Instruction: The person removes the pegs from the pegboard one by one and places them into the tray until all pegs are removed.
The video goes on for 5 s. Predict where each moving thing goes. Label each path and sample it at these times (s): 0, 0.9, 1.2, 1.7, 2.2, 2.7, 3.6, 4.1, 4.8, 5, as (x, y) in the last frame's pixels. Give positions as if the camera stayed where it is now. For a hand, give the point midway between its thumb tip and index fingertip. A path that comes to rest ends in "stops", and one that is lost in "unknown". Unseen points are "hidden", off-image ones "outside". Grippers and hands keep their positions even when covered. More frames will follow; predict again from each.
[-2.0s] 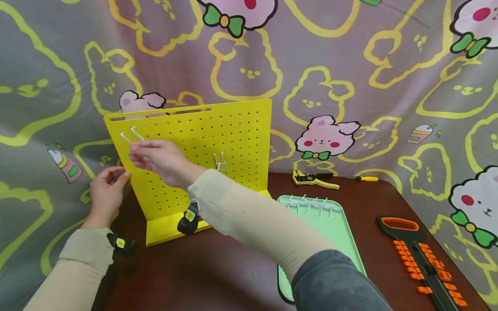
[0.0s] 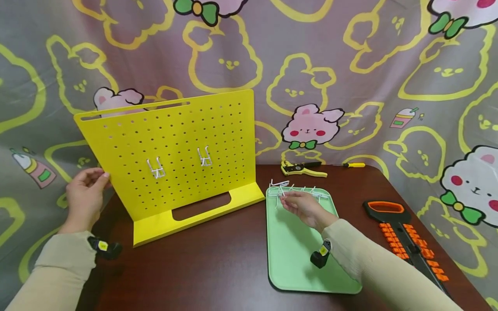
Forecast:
white metal peg hook: (279, 186) (279, 199) (278, 200) (276, 204) hidden hidden (277, 208) stops
white metal peg hook: (205, 158) (205, 158) (205, 158) (205, 158) (205, 158) (205, 158) (203, 157) (225, 156) (280, 171) (290, 178)
right hand: (283, 196) (281, 212) (279, 215) (276, 218) (259, 204) (217, 169) (198, 164) (225, 167) (281, 182) (291, 189)

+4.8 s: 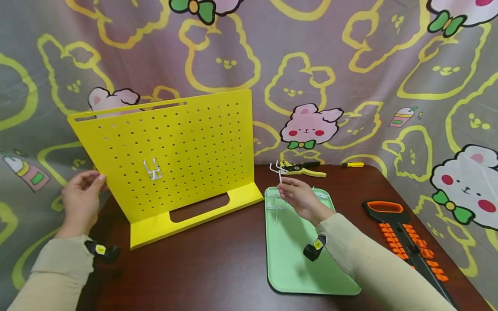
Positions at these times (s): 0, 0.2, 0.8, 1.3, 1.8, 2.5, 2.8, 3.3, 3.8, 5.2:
white metal peg hook: (279, 172) (288, 178) (293, 199) (290, 205) (288, 207) stops
right hand: (280, 182) (290, 190) (297, 212) (291, 216) (290, 218) (245, 187) (221, 181) (187, 177) (169, 178) (157, 179)

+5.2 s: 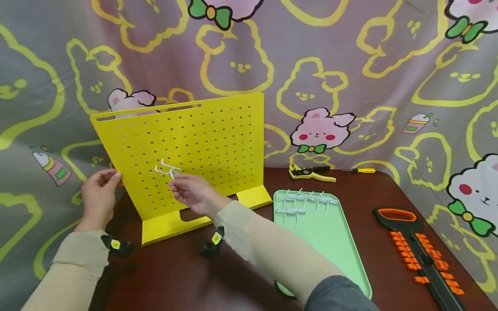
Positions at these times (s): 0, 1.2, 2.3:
white metal peg hook: (169, 171) (283, 176) (308, 206)
right hand: (170, 178) (288, 186) (313, 215)

